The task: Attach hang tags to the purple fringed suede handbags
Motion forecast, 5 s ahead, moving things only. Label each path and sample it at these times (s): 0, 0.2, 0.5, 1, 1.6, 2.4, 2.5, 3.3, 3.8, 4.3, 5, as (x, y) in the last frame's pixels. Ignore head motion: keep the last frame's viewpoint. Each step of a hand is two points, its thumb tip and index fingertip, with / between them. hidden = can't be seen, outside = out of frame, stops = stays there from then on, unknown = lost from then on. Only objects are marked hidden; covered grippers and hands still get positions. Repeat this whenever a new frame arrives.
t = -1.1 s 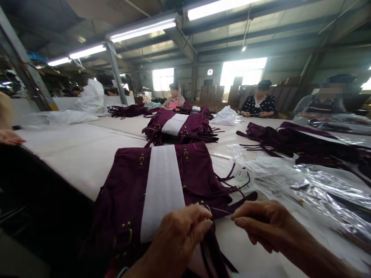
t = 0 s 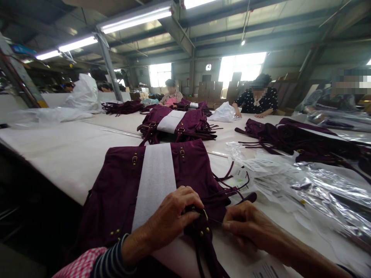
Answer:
white rectangular barcode hang tag: (264, 270) (263, 270) (245, 243) (236, 241) (226, 238) (217, 208) (218, 210) (218, 217) (217, 215) stops
purple fringed handbag with white wrap: (154, 199) (153, 199) (155, 198) (155, 191) stops
left hand: (197, 216)/(205, 214) (198, 214)/(198, 218) (204, 205)/(200, 211) (219, 189)/(212, 193) (217, 194)/(213, 194) (214, 196)/(210, 201) (214, 197)/(210, 201) (211, 195)/(209, 201) (213, 192)/(214, 199) (211, 189)/(211, 197) (212, 189)/(212, 198)
right hand: (222, 225)/(233, 237) (220, 226)/(229, 237) (232, 228)/(224, 218) (231, 204)/(221, 204) (232, 241)/(234, 244) (216, 195)/(214, 193) (215, 195)/(212, 195) (220, 187)/(221, 195) (217, 185)/(216, 191) (216, 187)/(215, 193) (214, 188)/(214, 193)

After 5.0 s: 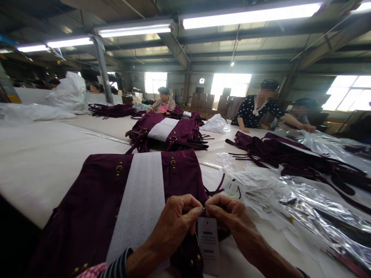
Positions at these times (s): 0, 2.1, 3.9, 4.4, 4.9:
small white hang tag with ribbon loop: hidden hidden (224, 157) (224, 153) (214, 139)
left hand: (204, 207)/(205, 217) (169, 182)/(172, 177) unknown
right hand: (207, 206)/(207, 211) (238, 169)/(237, 171) (223, 157)/(224, 155) (222, 151)/(224, 149) (220, 137)/(218, 142)

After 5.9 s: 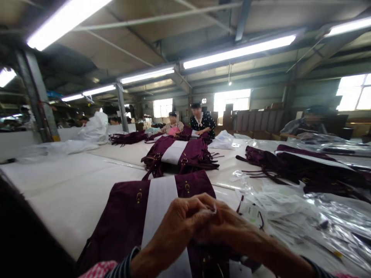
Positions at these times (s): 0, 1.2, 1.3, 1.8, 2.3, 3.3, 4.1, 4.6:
small white hang tag with ribbon loop: (211, 210) (234, 254) (233, 260) hidden hidden hidden outside outside
left hand: (212, 211)/(212, 223) (209, 274)/outside (210, 274)/outside (211, 266)/(223, 265) (209, 256)/(217, 261) (207, 258)/(214, 258) (208, 269)/(213, 267) (212, 270)/(213, 275)
right hand: (199, 231)/(194, 213) (242, 262)/(246, 264) (241, 267)/(245, 269) (234, 261)/(236, 268) (237, 264)/(238, 269) (228, 258)/(231, 265) (220, 271)/(218, 261) (221, 271)/(217, 256)

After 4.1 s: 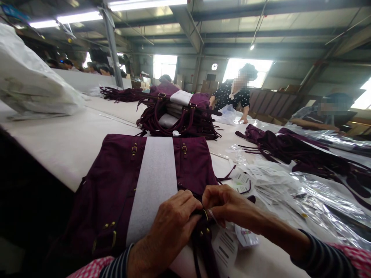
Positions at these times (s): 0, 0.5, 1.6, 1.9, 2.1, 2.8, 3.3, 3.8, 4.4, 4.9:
small white hang tag with ribbon loop: (246, 235) (248, 236) (242, 228) (241, 226) (237, 226) (233, 225) (233, 210) (215, 195) (217, 207) (215, 207)
left hand: (197, 215)/(202, 214) (201, 216)/(201, 220) (213, 205)/(206, 208) unknown
right hand: (208, 218)/(208, 211) (210, 218)/(207, 207) (206, 199)/(207, 198) (212, 201)/(211, 196) (213, 198)/(213, 196) (235, 241)/(229, 217) (237, 208)/(238, 218) (217, 191)/(226, 196) (221, 204)/(226, 199) (213, 201)/(216, 199)

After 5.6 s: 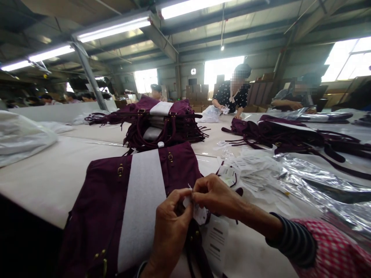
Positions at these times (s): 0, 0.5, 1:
small white hang tag with ribbon loop: (198, 210) (197, 211) (193, 196)
left hand: (195, 201)/(194, 193) (200, 207)/(197, 197) (194, 194)/(190, 186)
right hand: (196, 198)/(196, 203) (199, 198)/(202, 201) (212, 202)/(209, 199)

